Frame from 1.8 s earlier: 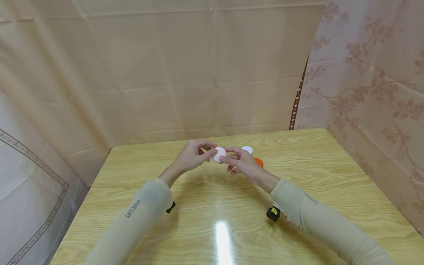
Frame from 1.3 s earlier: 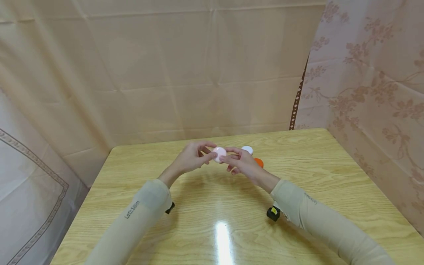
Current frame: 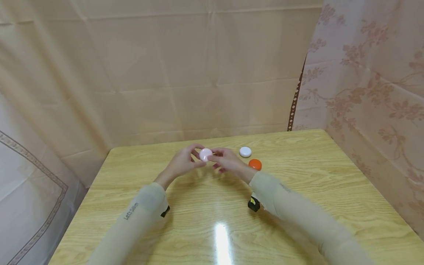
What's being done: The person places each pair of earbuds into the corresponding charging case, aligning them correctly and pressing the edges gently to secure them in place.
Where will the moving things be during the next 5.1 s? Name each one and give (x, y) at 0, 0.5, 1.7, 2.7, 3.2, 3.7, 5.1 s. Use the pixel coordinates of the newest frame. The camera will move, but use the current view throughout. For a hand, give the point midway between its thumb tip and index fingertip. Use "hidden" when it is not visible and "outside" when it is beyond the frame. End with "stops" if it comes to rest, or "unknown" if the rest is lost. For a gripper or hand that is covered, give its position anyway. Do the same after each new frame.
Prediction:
pink charging case: (206, 155) (199, 156) (196, 160) (194, 161) (194, 162) (194, 162) hidden
left hand: (206, 157) (199, 158) (196, 162) (194, 164) (194, 165) (194, 165) (211, 168)
right hand: (208, 154) (202, 155) (200, 159) (199, 160) (198, 164) (198, 165) (246, 156)

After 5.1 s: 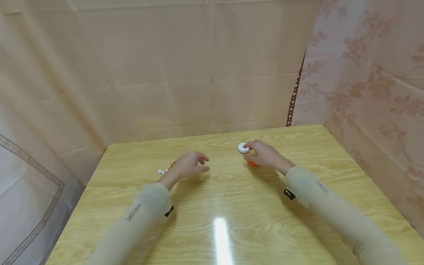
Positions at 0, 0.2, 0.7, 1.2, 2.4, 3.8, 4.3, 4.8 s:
orange charging case: (252, 163) (253, 161) (253, 161) (247, 162) (222, 166) (216, 162) stops
left hand: (209, 165) (215, 168) (220, 171) (222, 171) (220, 172) (217, 159) stops
right hand: (244, 153) (248, 156) (250, 159) (245, 163) (223, 168) (219, 164) stops

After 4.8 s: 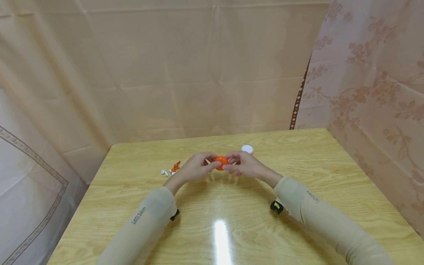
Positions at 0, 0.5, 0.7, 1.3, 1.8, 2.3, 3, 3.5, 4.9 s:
left hand: (222, 163) (222, 161) (222, 161) (218, 153) (218, 153) (218, 157) (217, 158) (210, 159) (178, 167)

